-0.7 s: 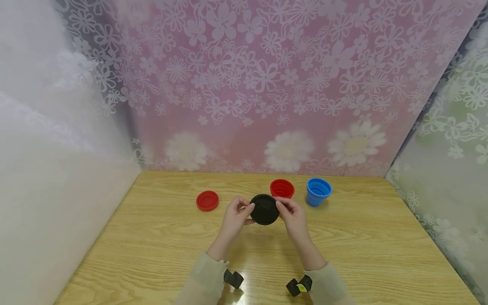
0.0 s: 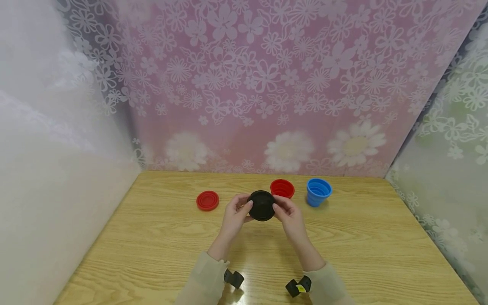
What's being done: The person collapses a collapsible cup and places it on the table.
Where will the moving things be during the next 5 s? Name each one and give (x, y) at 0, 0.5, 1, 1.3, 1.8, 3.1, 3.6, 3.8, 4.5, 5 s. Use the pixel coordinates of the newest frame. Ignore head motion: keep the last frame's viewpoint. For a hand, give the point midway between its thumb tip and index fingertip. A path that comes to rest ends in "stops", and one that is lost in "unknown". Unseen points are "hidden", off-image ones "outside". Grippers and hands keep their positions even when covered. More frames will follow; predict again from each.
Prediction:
black collapsible cup: (262, 206) (263, 213) (263, 216) (264, 217) (263, 218) (261, 214) (263, 208) stops
left hand: (257, 199) (261, 204) (266, 205) (268, 206) (267, 207) (261, 203) (258, 204) (256, 205) stops

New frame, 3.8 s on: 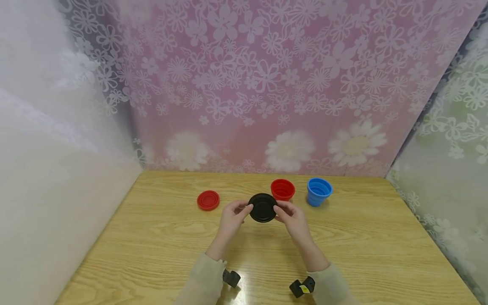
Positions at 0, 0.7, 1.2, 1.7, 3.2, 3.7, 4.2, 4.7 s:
black collapsible cup: (263, 208) (261, 204) (261, 206) (254, 202) (240, 200) stops
left hand: (257, 204) (254, 202) (253, 204) (248, 199) (237, 196) (235, 197) (245, 195) (261, 196)
right hand: (279, 205) (278, 204) (279, 204) (273, 198) (252, 196) (255, 198) (266, 205) (285, 207)

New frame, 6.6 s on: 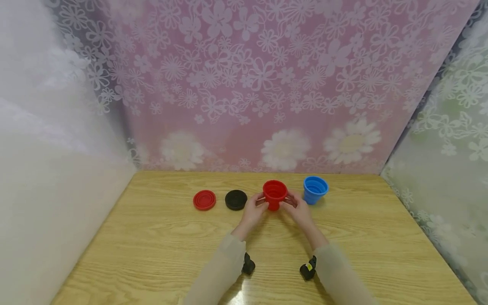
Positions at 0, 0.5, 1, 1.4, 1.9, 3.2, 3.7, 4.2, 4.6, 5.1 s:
red collapsible cup: (275, 195) (265, 197) (262, 201) (262, 209) stops
left hand: (272, 197) (260, 198) stops
right hand: (286, 196) (279, 199) (278, 200) (279, 197) (277, 199) (273, 198) (272, 200) stops

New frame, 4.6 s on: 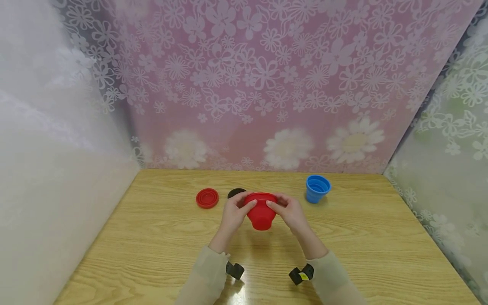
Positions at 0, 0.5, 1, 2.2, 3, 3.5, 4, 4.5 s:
red collapsible cup: (261, 210) (261, 208) (263, 203) (262, 198) (259, 198) (265, 206) (268, 213) (262, 198)
right hand: (272, 199) (272, 200) (274, 198) (277, 194) (274, 196) (277, 196) (275, 198) (279, 190)

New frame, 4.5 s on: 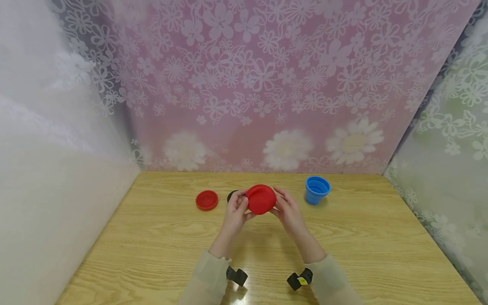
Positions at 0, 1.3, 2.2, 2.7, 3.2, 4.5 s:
red collapsible cup: (261, 199) (262, 212) (262, 219) stops
left hand: (254, 193) (262, 198) (266, 206) stops
right hand: (278, 191) (273, 200) (269, 202) (269, 204) stops

